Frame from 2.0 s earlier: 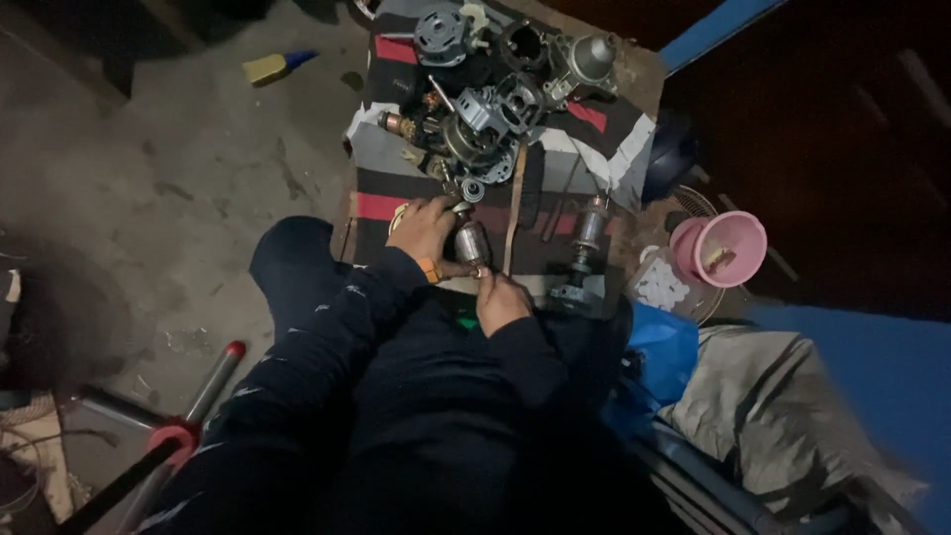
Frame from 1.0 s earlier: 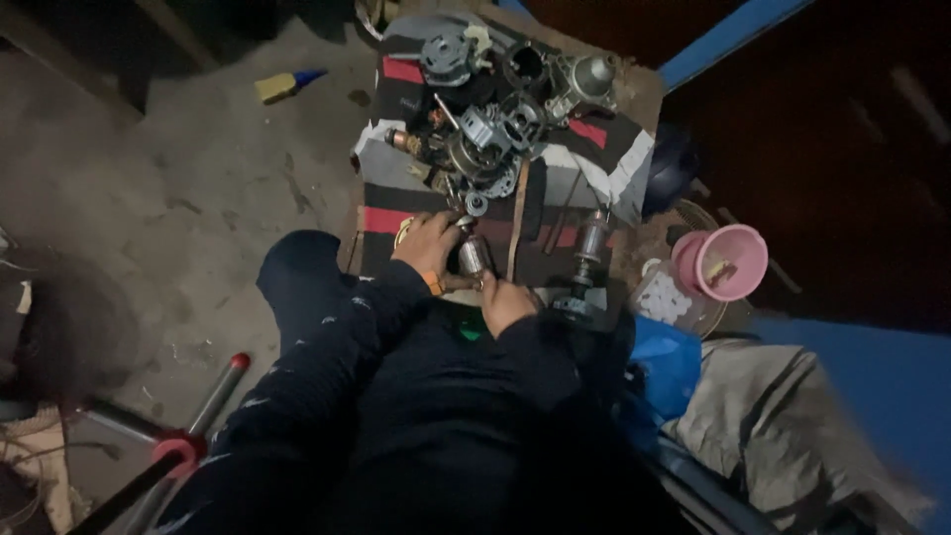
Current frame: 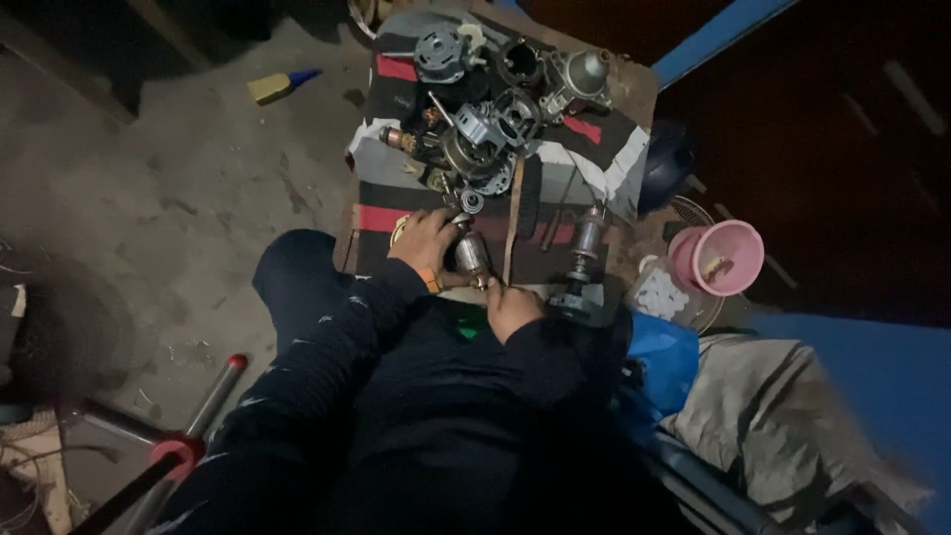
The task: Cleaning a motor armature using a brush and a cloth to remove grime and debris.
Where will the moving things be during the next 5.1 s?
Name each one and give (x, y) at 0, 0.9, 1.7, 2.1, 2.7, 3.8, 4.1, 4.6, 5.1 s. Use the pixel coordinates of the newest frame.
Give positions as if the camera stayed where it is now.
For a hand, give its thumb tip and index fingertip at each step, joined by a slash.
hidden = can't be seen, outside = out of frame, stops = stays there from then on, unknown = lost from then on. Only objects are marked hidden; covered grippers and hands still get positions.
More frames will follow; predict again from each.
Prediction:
red-handled utility knife: (492, 285) (488, 285) (485, 280) (483, 269) (482, 268) (486, 285) (485, 280) (487, 282) (491, 290)
right hand: (493, 278)/(498, 312) (489, 278)/(493, 306) (487, 276)/(490, 301) (486, 263)/(486, 293) (484, 261)/(487, 295) (488, 276)/(489, 301) (488, 273)/(489, 302) (491, 276)/(489, 307) (491, 282)/(490, 307)

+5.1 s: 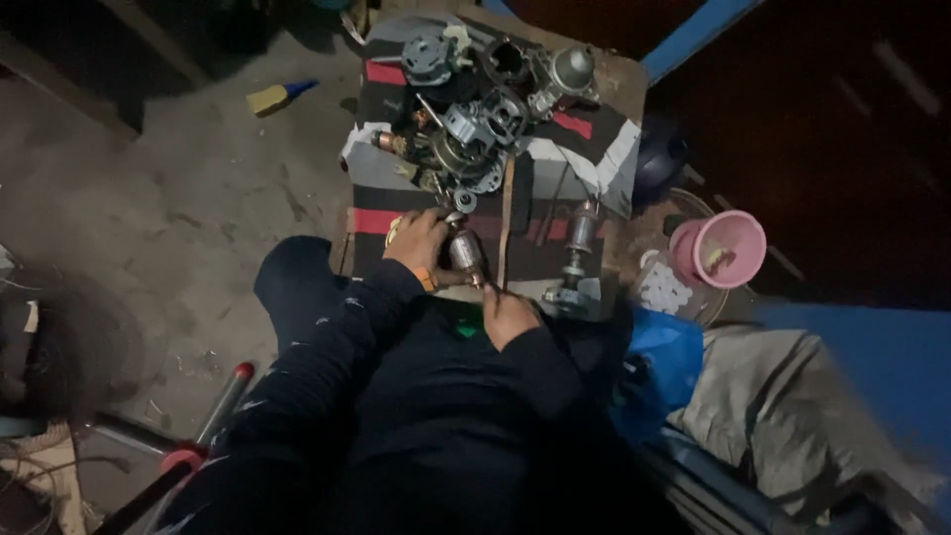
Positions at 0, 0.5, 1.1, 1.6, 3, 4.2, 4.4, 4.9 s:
red-handled utility knife: (489, 293) (479, 273) (480, 284) (480, 276) (483, 289) (481, 282) (483, 285) (498, 287)
right hand: (488, 285)/(489, 310) (481, 272)/(482, 302) (482, 279)/(488, 308) (481, 271)/(486, 304) (480, 278)/(487, 308) (481, 276)/(484, 304) (483, 279)/(486, 307) (503, 274)/(508, 277)

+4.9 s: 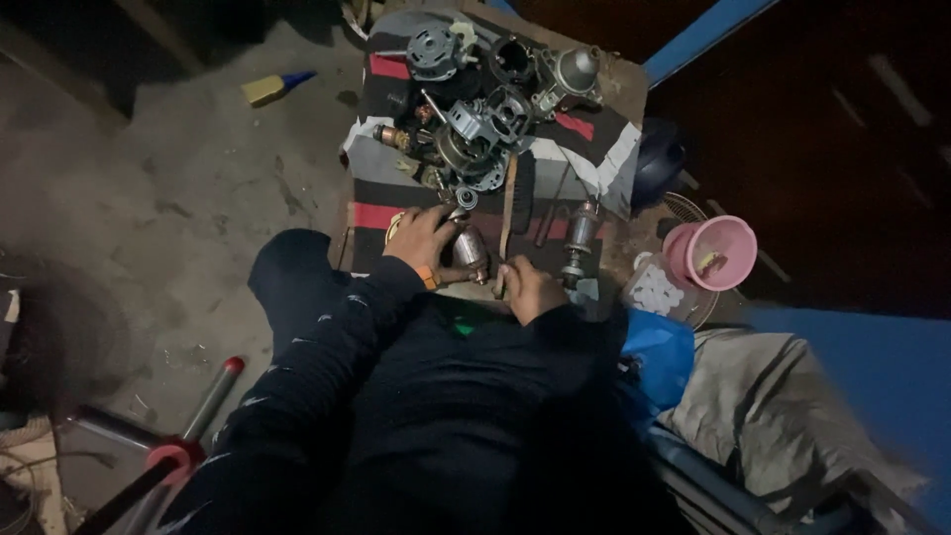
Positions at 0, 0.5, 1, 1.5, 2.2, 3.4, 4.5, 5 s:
red-handled utility knife: (501, 282) (483, 270) (496, 275) (485, 276) (511, 285) (508, 276) (495, 284) (494, 280)
right hand: (506, 270)/(511, 272) (498, 264)/(504, 272) (500, 289)/(506, 282) (484, 285)/(491, 306) (490, 287)/(497, 297) (486, 283)/(492, 293) (484, 279)/(491, 292) (482, 272)/(490, 279)

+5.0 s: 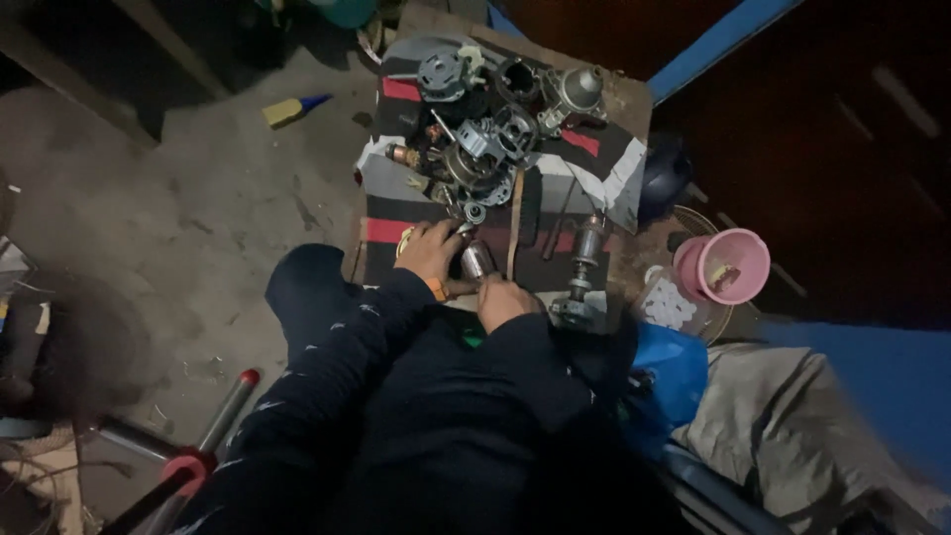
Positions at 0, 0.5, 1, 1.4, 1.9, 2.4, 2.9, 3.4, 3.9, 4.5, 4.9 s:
wooden-handled brush: (519, 215) (519, 215) (519, 215) (522, 215) (525, 242) (508, 273) (544, 233) (513, 211) stops
red-handled utility knife: (487, 279) (507, 289) (542, 267) (530, 268) (530, 268) (530, 268) (530, 268) (524, 278) (523, 281) (529, 262) (529, 262)
right hand: (487, 282)/(494, 290) (500, 304)/(514, 300) (530, 276)/(548, 265) (503, 279)/(526, 260) (538, 301)/(541, 302) (540, 326)/(550, 336) (555, 289)/(562, 273) (529, 257)/(536, 269) (514, 267)/(505, 265) (476, 284)/(492, 275) (471, 297)/(488, 269)

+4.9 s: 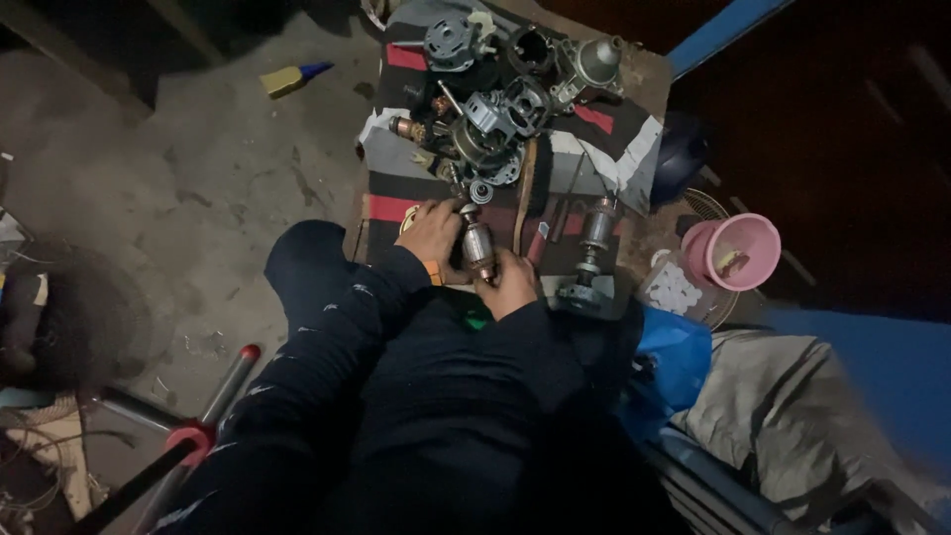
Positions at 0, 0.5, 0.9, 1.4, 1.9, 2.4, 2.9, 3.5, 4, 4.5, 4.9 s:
red-handled utility knife: (536, 247) (540, 241) (536, 239) (546, 254) (569, 253) (507, 276) (501, 275) (499, 279) stops
right hand: (477, 281)/(494, 252) (527, 268)/(530, 251) (523, 262)/(549, 236) (548, 271)/(557, 236) (561, 245)/(596, 223) (509, 283)/(510, 271) (502, 282)/(508, 283) (502, 286)/(504, 285) (499, 289)/(502, 252) (501, 298)/(494, 264) (498, 299)/(491, 264)

